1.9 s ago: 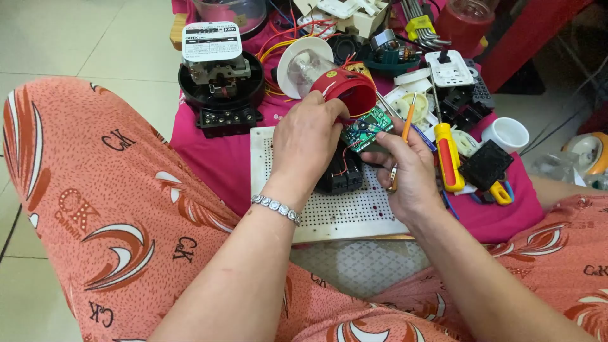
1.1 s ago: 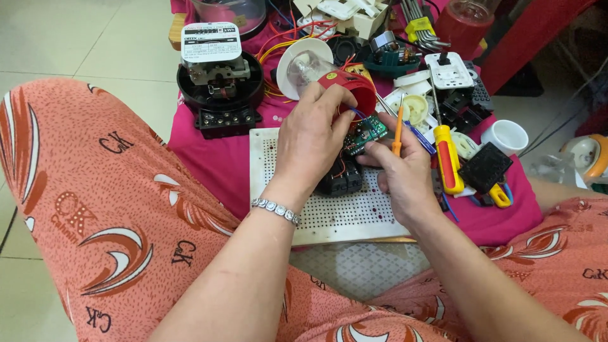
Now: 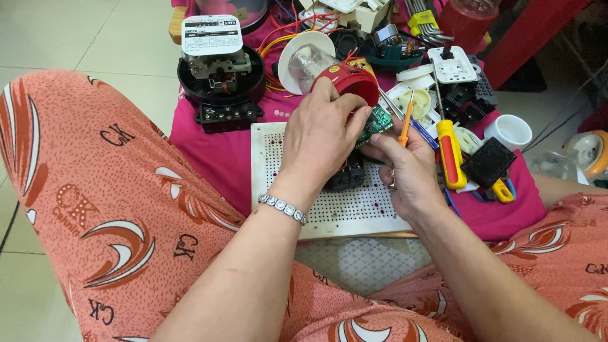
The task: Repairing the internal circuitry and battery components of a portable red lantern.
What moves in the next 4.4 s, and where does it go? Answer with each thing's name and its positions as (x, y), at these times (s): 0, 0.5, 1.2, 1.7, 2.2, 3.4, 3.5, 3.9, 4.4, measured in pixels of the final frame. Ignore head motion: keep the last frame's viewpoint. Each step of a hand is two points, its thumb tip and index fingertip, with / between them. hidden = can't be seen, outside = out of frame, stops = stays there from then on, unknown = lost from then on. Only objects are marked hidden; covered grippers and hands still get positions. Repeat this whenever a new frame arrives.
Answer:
small orange screwdriver: (404, 133) (403, 131) (403, 132) (416, 135) stops
left hand: (364, 110)/(363, 110) (361, 119)/(358, 117) (368, 118)/(362, 116) (348, 109)/(352, 98) (347, 119)/(357, 109) (347, 109)/(353, 95) (348, 112)/(345, 90) (347, 125)/(350, 133) (350, 130)/(357, 116)
right hand: (376, 139)/(383, 119) (375, 136)/(384, 115) (375, 134)/(383, 116) (392, 135)/(398, 115) (394, 136)/(400, 115) (388, 134)/(393, 119) (387, 133)/(395, 118) (390, 131)/(398, 113) (391, 134)/(401, 115)

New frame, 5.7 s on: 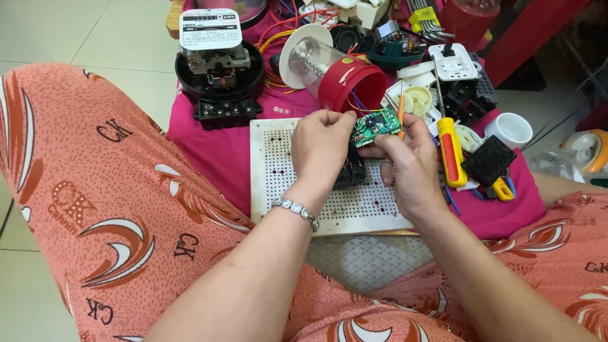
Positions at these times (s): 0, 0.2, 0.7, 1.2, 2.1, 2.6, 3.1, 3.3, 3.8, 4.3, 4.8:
green circuit board: (375, 126) (377, 128) (370, 128) (373, 125) (377, 128) (380, 126) (378, 122) (380, 122) (377, 119) (369, 110) (359, 109)
small orange screwdriver: (400, 128) (401, 129) (404, 130) (405, 130) (408, 131) (408, 130) (405, 131) (404, 130) (401, 127) (399, 113) (399, 113)
left hand: (349, 120)/(351, 124) (349, 118)/(351, 126) (344, 117)/(347, 127) (346, 118)/(349, 127) (349, 119)/(350, 129) (358, 124)/(360, 120) (363, 132)/(367, 115) (363, 131)/(365, 119) (362, 127)/(361, 115) (360, 116)/(362, 104) (352, 116)/(360, 102)
right hand: (381, 138)/(389, 116) (381, 137)/(390, 119) (387, 129)/(389, 115) (384, 131)/(392, 118) (383, 135)/(395, 119) (382, 132)/(395, 114) (379, 133)/(391, 118) (378, 132)/(390, 116) (381, 128)/(389, 109) (383, 126)/(383, 109) (382, 127)/(383, 103)

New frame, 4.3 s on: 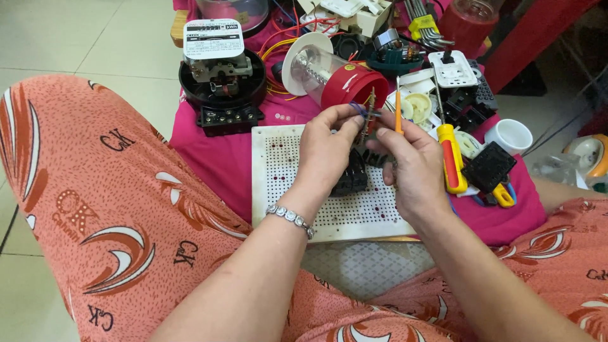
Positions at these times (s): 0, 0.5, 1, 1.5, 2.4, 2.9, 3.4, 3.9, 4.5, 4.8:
red lantern with clear globe: (336, 78) (336, 78) (336, 78) (336, 78) (336, 78) (341, 81) (333, 73) (329, 84) (324, 93) (325, 102)
green circuit board: (369, 116) (359, 116) (359, 114) (372, 118) (378, 130) (377, 130) (380, 130) (373, 124) (363, 128) (357, 126)
small orange screwdriver: (398, 120) (398, 119) (400, 120) (410, 116) (410, 131) (407, 131) (413, 132) (410, 126) (393, 122) (395, 120)
left hand: (359, 123)/(361, 111) (351, 123)/(360, 109) (354, 121)/(359, 113) (362, 126)/(365, 114) (328, 84)/(312, 99) (338, 55)/(332, 91) (325, 44)/(337, 65) (314, 54)/(338, 72) (323, 64)/(293, 99) (315, 59)/(301, 98)
right hand: (382, 133)/(382, 115) (381, 133)/(382, 109) (379, 137)/(382, 110) (397, 122)/(389, 115) (385, 137)/(392, 131) (387, 139)/(391, 130) (390, 139)/(399, 129) (386, 135)/(397, 120) (374, 138)/(382, 127) (366, 127)/(387, 119)

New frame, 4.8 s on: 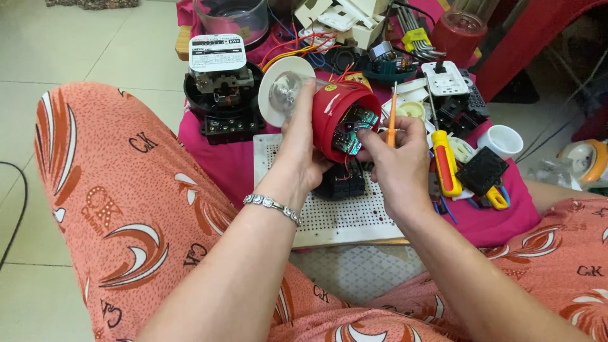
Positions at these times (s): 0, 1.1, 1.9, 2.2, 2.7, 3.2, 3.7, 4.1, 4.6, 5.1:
green circuit board: (354, 130) (356, 131) (361, 129) (361, 128) (364, 127) (371, 123) (378, 119) (379, 119) (376, 117) (373, 114)
small orange screwdriver: (391, 124) (380, 114) (383, 111) (382, 110) (389, 109) (398, 111) (404, 112) (400, 110) (394, 108) (390, 103)
left hand: (313, 67)/(300, 104) (312, 74)/(284, 116) (308, 75)/(289, 117) (307, 74)/(290, 115) (298, 61)/(294, 101) (290, 68)/(319, 100) (308, 65)/(310, 89) (310, 66)/(294, 93) (317, 72)/(289, 104) (308, 79)/(306, 96)
right hand: (363, 131)/(384, 123) (353, 132)/(383, 109) (360, 128)/(389, 102) (361, 129)/(389, 102) (365, 131)/(394, 102) (370, 131)/(394, 106) (374, 130)/(401, 114) (371, 127)/(399, 111) (369, 129)/(392, 114) (369, 128)/(390, 109)

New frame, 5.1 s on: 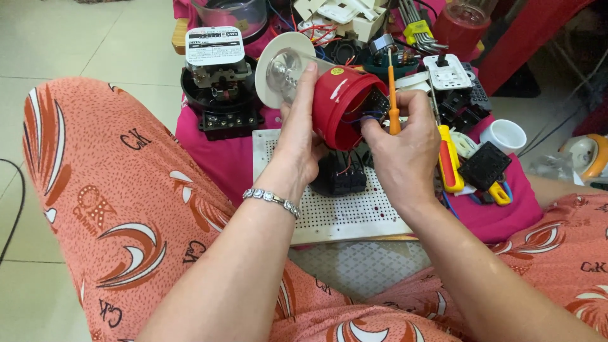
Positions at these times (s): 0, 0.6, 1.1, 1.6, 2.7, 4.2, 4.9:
green circuit board: (374, 107) (374, 112) (372, 107) (368, 110) (358, 115) (362, 110) (370, 113)
left hand: (308, 72)/(306, 89) (318, 60)/(287, 95) (311, 55)/(294, 80) (288, 70)/(330, 75) (289, 79)/(334, 81) (287, 74)/(337, 93) (286, 67)/(334, 92)

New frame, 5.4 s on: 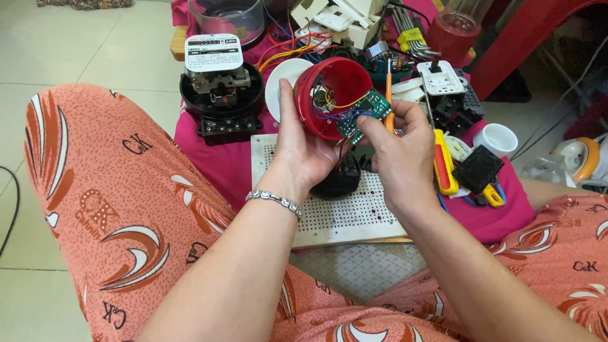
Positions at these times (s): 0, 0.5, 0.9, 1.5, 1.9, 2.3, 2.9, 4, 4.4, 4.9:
red lantern with clear globe: (323, 96) (332, 87) (317, 79) (326, 79) (347, 80) (344, 85) (342, 88) (329, 89) stops
green circuit board: (365, 114) (367, 126) (351, 144) (362, 142) (371, 143) (375, 138) (363, 158) (365, 149) stops
small orange screwdriver: (389, 100) (389, 123) (372, 129) (378, 129) (386, 152) (384, 177) (380, 179) (376, 177) stops
left hand: (278, 69)/(335, 92) (300, 75)/(335, 88) (277, 72)/(340, 74) (287, 75)/(333, 79) (313, 72)/(349, 74) (323, 76)/(341, 79) (339, 72)/(312, 75) (322, 76)/(319, 84) stops
right hand: (364, 118)/(383, 105) (363, 134)/(379, 121) (344, 152)/(371, 125) (356, 154)/(379, 123) (367, 150)/(380, 124) (372, 147)/(374, 130) (364, 145)/(372, 135) (366, 150)/(364, 136) stops

